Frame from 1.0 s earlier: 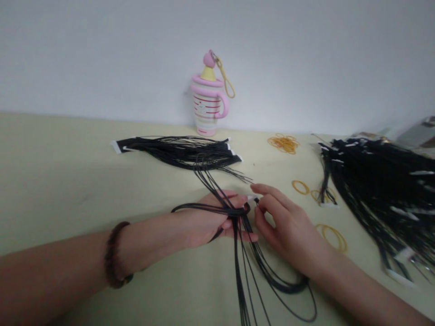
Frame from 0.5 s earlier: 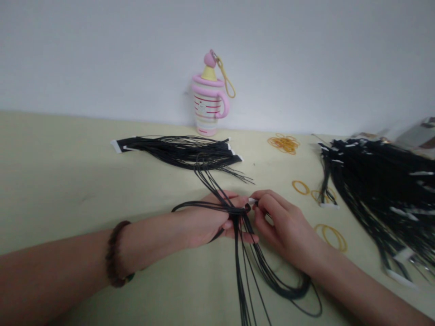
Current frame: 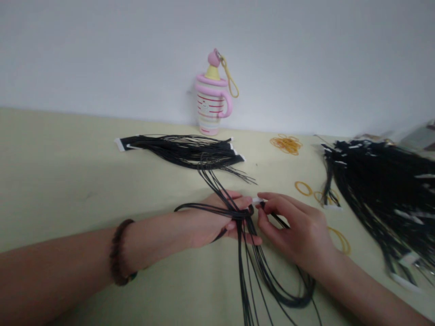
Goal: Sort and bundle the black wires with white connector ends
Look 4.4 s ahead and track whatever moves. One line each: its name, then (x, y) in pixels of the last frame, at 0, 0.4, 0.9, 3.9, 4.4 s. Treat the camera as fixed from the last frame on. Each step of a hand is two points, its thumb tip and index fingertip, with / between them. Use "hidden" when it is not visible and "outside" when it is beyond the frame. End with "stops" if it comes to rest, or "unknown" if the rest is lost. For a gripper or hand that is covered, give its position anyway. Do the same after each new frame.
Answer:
left hand: (257, 205)/(260, 207) (256, 204)/(259, 207) (257, 206)/(255, 205) (248, 197)/(246, 199) (247, 197)/(248, 201)
right hand: (265, 214)/(264, 215) (266, 210)/(264, 206) (265, 212)/(260, 208) (262, 228)/(251, 224) (379, 156)/(385, 148)

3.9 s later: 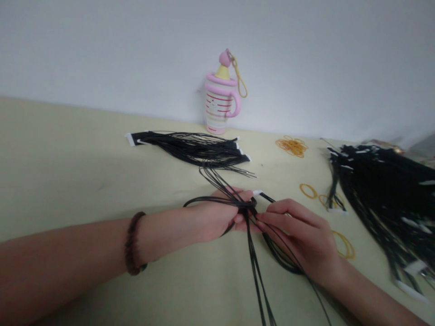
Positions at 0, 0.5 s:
right hand: (269, 226)/(259, 221) (391, 161)/(398, 153)

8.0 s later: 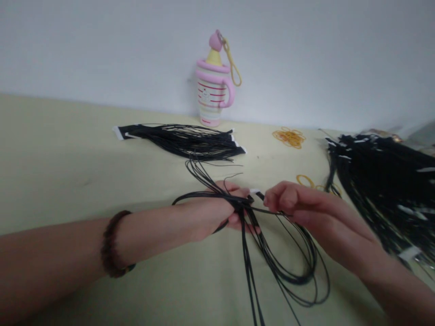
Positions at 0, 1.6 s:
left hand: (254, 198)/(252, 200) (254, 189)/(255, 198)

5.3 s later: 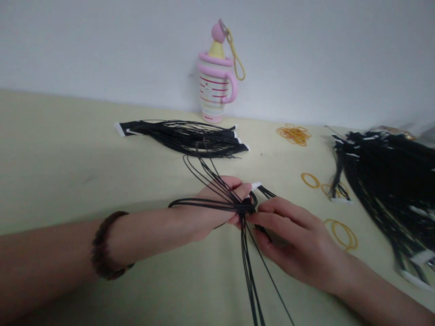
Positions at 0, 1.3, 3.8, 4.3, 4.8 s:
black wire bundle with white connector: (245, 209) (246, 215) (240, 194) stops
left hand: (255, 186)/(253, 198) (267, 189)/(259, 206) unknown
right hand: (262, 233)/(249, 223) (259, 234)/(252, 236) (288, 207)/(289, 222) (286, 211)/(286, 222) (282, 222)/(284, 235)

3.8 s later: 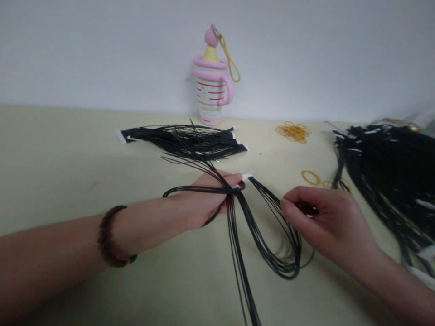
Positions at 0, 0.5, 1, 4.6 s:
right hand: (285, 204)/(286, 219) (283, 209)/(283, 219) (279, 220)/(282, 233) (426, 121)/(371, 138)

